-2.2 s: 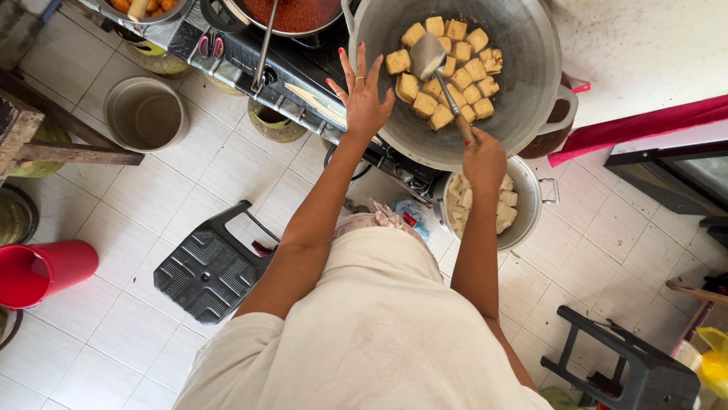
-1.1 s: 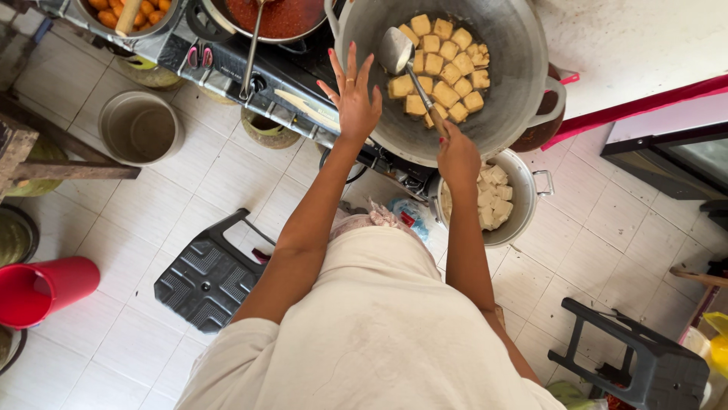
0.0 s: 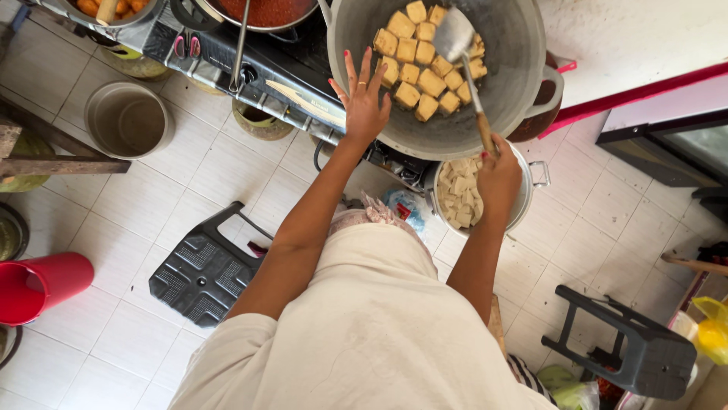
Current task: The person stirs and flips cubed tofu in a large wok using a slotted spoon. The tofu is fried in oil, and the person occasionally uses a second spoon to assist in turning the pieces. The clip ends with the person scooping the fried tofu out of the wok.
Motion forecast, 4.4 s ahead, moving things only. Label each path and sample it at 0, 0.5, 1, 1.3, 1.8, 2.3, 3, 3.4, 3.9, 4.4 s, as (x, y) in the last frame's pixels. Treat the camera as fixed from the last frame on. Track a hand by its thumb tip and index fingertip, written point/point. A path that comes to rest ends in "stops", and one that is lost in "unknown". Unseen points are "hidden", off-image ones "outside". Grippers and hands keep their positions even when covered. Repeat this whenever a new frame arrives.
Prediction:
metal spatula with wooden handle: (468, 68) (465, 61) (513, 99) (552, 75) (489, 77) (482, 73) (495, 81) (486, 78) (499, 71) (497, 74)
batch of golden fried tofu cubes: (427, 61) (423, 59) (423, 59) (423, 59) (423, 59) (414, 53) (420, 55) stops
left hand: (384, 96)/(388, 67) (380, 96)/(379, 60) (382, 97)/(388, 67) (386, 99)/(392, 78) (378, 96)/(381, 76) (375, 96)/(377, 76) (378, 98)/(380, 78) stops
right hand: (489, 156)/(495, 136) (484, 153)/(490, 133) (530, 178)/(539, 162) (542, 177)/(554, 161) (500, 154)/(508, 139) (493, 146)/(502, 130) (517, 148)/(524, 130) (515, 147)/(521, 128) (515, 146)/(524, 127) (510, 144)/(518, 126)

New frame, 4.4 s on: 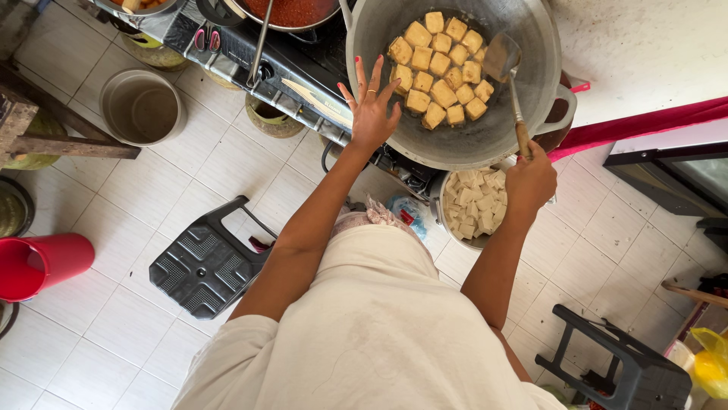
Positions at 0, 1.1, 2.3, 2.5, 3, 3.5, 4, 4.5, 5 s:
metal spatula with wooden handle: (513, 89) (522, 99) (516, 83) (509, 82) (508, 57) (499, 70) (516, 100) (483, 106) (475, 127)
right hand: (521, 160)/(530, 142) (531, 165)/(539, 150) (519, 137)/(529, 123) (518, 134)/(526, 122) (513, 132)/(523, 116) (506, 132)/(513, 116) (529, 161)/(538, 147) (516, 175)/(520, 156) (519, 186)/(521, 173)

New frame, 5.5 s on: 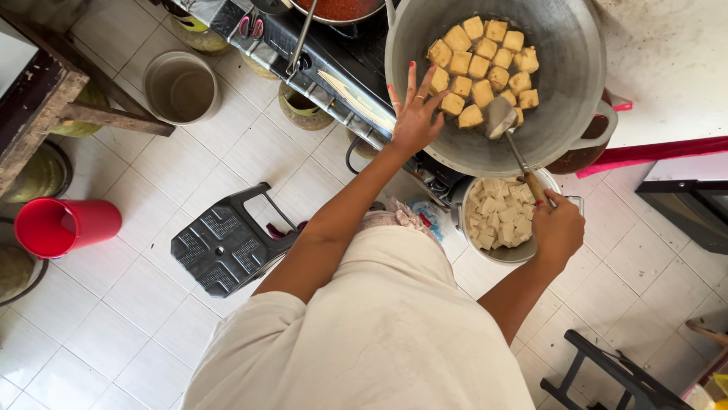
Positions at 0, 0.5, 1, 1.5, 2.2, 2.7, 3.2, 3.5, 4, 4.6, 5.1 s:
metal spatula with wooden handle: (512, 143) (514, 137) (502, 118) (501, 130) (503, 132) (532, 113) (514, 83) (494, 73) (498, 75) (466, 82) (517, 88)
batch of golden fried tofu cubes: (482, 72) (484, 74) (485, 73) (487, 71) (484, 82) (478, 82) (476, 82) (478, 81) (475, 85) (482, 80) (483, 88)
left hand: (440, 115)/(448, 96) (432, 116)/(439, 97) (435, 119)/(442, 101) (441, 115)/(448, 98) (439, 121)/(448, 105) (428, 121)/(436, 103) (425, 124)/(433, 104) (424, 123)/(431, 105) (423, 124)/(429, 105) (425, 121)/(432, 102) (433, 126)/(441, 109)
right hand: (544, 204)/(548, 189) (551, 209)/(554, 192) (532, 190)/(538, 172) (537, 198)/(541, 179) (529, 206)/(537, 188) (540, 187)/(550, 170) (524, 154)/(534, 137) (507, 135)/(514, 119) (526, 140)/(530, 124) (481, 147)/(489, 131) (519, 152)/(528, 136)

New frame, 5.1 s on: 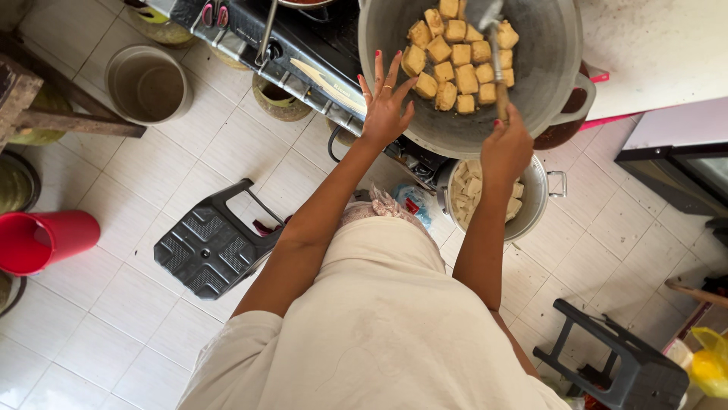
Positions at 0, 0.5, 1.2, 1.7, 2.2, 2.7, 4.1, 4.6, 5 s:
metal spatula with wooden handle: (495, 55) (463, 53) (507, 45) (457, 46) (452, 7) (438, 4) outside (508, 70) (519, 80)
left hand: (409, 102)/(416, 83) (415, 103)/(423, 82) (412, 97)/(415, 75) (400, 98)/(413, 72) outside outside (220, 22)/(216, 27) (300, 5)/(293, 4) outside
right hand: (500, 123)/(509, 105) (472, 125)/(479, 100) (489, 138)/(490, 125) (451, 96)/(443, 93) (443, 77)/(438, 72) (408, 95)/(406, 86) (302, 36)/(312, 25) (415, 157)/(421, 155) (434, 173)/(440, 168)

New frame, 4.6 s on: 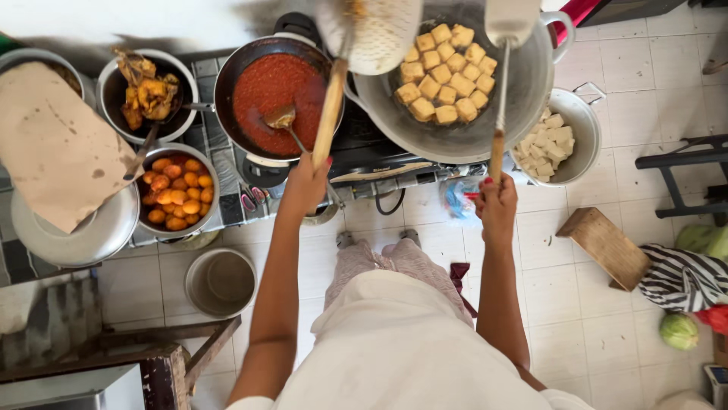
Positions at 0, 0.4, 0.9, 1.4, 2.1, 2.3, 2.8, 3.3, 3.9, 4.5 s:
metal spatula with wooden handle: (504, 74) (510, 71) (520, 67) (527, 74) (492, 82) (474, 88) (452, 87) (518, 57) (464, 37) (524, 51)
round perforated skimmer with wooden handle: (348, 46) (364, 25) (360, 63) (381, 87) (406, 98) (411, 98) (421, 100) (426, 96) stops
batch of golden fried tofu cubes: (446, 74) (446, 74) (446, 74) (446, 74) (446, 77) (434, 76) (439, 78) (440, 67) (430, 62) (436, 65)
left hand: (330, 157)/(320, 159) (346, 99)/(325, 98) (345, 127)/(328, 129) (363, 152)/(358, 164) (406, 155)/(402, 164) (414, 158)/(412, 167) (421, 161)/(419, 173) (419, 142)/(415, 149) (411, 149)/(406, 158) (403, 159)/(398, 167)
right hand: (489, 180)/(488, 175) (505, 176)/(503, 169) (525, 166)/(522, 158) (533, 166)/(531, 159) (498, 135)/(501, 129) (491, 142)/(492, 135) (492, 164)/(498, 139) (534, 105)/(535, 90) (522, 75)/(513, 60) (565, 122)/(566, 104)

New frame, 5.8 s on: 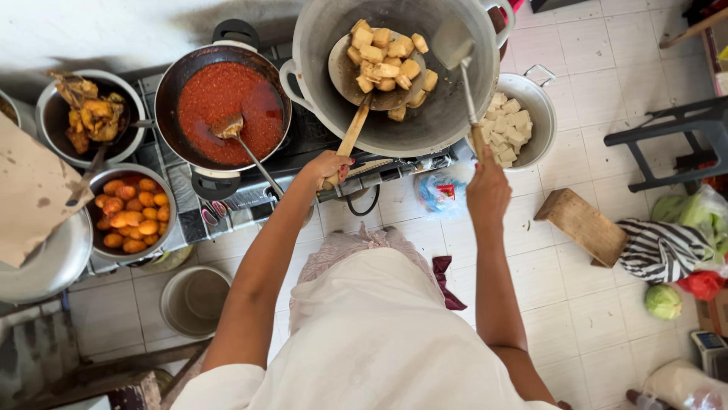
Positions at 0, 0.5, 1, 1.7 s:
metal spatula with wooden handle: (466, 80) (469, 88) (462, 94) (432, 93)
round perforated skimmer with wooden handle: (370, 89) (350, 83) (338, 86) (356, 89)
batch of golden fried tofu cubes: (386, 60) (369, 57) (362, 67) (379, 64)
left hand: (357, 159)/(350, 163) (327, 158)/(319, 165) (301, 148)/(285, 151) (325, 154)/(314, 158)
right hand: (478, 166)/(488, 145) (491, 143)/(494, 129) (483, 145)/(487, 131) (444, 145)/(448, 132)

